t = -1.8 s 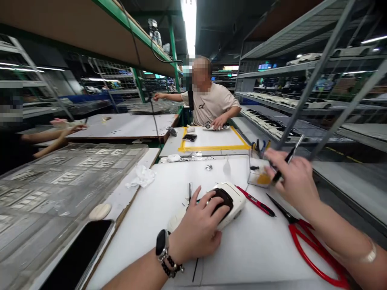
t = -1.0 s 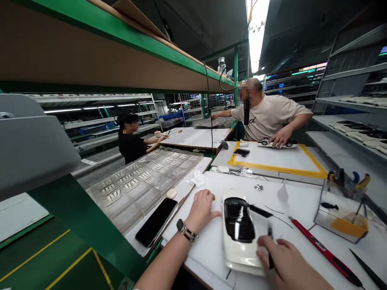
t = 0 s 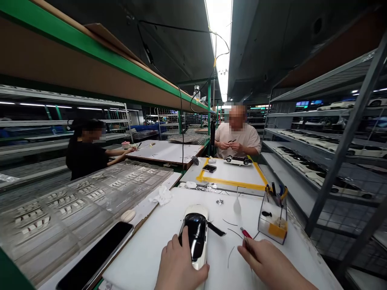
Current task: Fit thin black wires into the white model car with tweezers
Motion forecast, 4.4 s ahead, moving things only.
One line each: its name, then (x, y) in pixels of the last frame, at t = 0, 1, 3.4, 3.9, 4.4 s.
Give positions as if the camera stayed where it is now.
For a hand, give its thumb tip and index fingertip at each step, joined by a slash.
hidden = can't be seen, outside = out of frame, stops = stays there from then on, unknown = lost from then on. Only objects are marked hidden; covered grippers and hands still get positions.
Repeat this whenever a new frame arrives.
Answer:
white model car: (195, 235) (202, 232) (202, 223) stops
black tweezers: (249, 247) (233, 245) hidden hidden hidden
thin black wire: hidden hidden (205, 260) (201, 262) (203, 271)
left hand: (199, 265)/(185, 228) (190, 251)/(210, 217) (203, 246)/(201, 249) (202, 260)/(201, 264) (203, 269)/(200, 270)
right hand: (239, 243)/(251, 261) (225, 249)/(232, 252) unknown

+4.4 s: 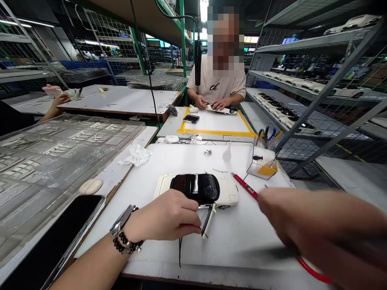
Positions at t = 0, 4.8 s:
thin black wire: (203, 230) (216, 239)
left hand: (202, 230)/(199, 230) (182, 242)/(185, 232)
right hand: (276, 234)/(271, 235) (222, 191)/(227, 192)

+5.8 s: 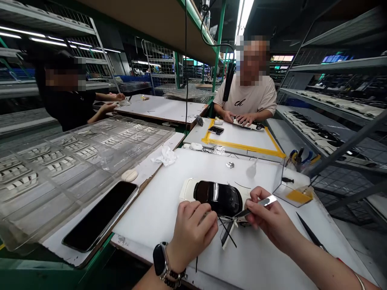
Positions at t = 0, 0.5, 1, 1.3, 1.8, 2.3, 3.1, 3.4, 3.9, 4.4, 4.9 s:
black tweezers: (255, 207) (254, 206) (244, 170) (242, 166) (239, 158) (239, 159) (236, 160) (261, 191) (271, 215) stops
thin black wire: (227, 231) (224, 232) (216, 230) (217, 232) (218, 233) (218, 234) (219, 233) (228, 226) (229, 220) stops
left hand: (212, 215)/(216, 215) (212, 215)/(217, 214) (209, 231)/(217, 230) (210, 228)/(216, 230) (209, 229)/(214, 231) (210, 229)/(215, 232) (212, 233)/(219, 232) (218, 223)/(225, 223) (223, 217)/(230, 219) stops
right hand: (247, 200)/(255, 205) (250, 198)/(259, 202) (238, 170)/(246, 173) (237, 164)/(245, 168) (233, 157)/(240, 160) (234, 157)/(239, 159) (233, 156)/(241, 161) (261, 185)/(273, 190) (274, 207)/(284, 215) (272, 209)/(281, 215) (270, 207)/(278, 214)

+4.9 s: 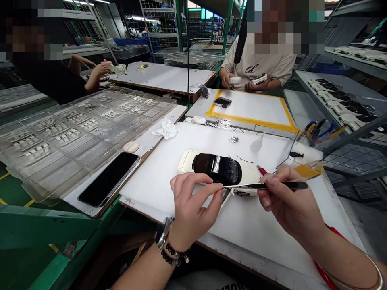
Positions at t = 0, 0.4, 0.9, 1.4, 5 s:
black tweezers: (267, 186) (273, 190) (272, 191) (272, 191) (281, 219)
thin black wire: (223, 188) (222, 189) (220, 188) (217, 187) (211, 194)
left hand: (217, 187)/(223, 188) (217, 188)/(223, 190) (220, 191)/(220, 184) (213, 187)/(218, 183) (205, 197)/(213, 195)
right hand: (268, 179)/(276, 185) (272, 190)/(280, 190) stops

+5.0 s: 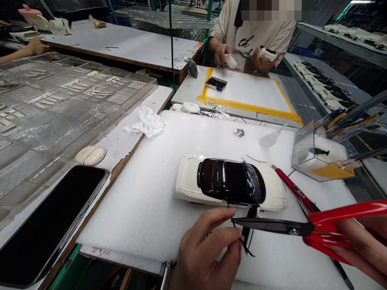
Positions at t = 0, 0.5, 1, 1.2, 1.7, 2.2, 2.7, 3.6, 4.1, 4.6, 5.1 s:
small translucent glue bottle: (269, 139) (269, 139) (269, 139) (269, 139) (271, 143) (345, 167) (278, 206) (280, 210) (279, 209) (308, 140) (269, 140)
thin black wire: (238, 232) (230, 211) (231, 212) (229, 212) (230, 214) (227, 212) (226, 210) (227, 211) (227, 211) (227, 210) (230, 213)
left hand: (229, 237)/(245, 239) (239, 247)/(239, 256) (239, 249)/(222, 273) (233, 242)/(221, 269) (231, 243)/(220, 269) (227, 239)/(219, 266) (225, 237)/(221, 262) stops

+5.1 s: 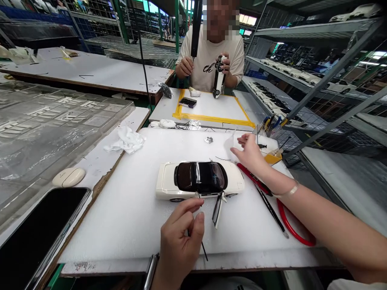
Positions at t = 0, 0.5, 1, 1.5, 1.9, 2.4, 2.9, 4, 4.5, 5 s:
black tweezers: (272, 211) (271, 213) (253, 183) (238, 183) (237, 183) (241, 190) (240, 189) (239, 184) stops
left hand: (199, 217)/(197, 239) (200, 217)/(197, 239) (204, 222)/(196, 244) (203, 221)/(198, 242) (199, 192)/(201, 180) stops
right hand: (235, 150)/(243, 139) (277, 212)/(262, 209) (237, 189)/(246, 188) (224, 189)/(234, 189) (224, 191)/(230, 190) (228, 196)/(233, 198) (227, 195)/(233, 196) (228, 190)/(233, 190) stops

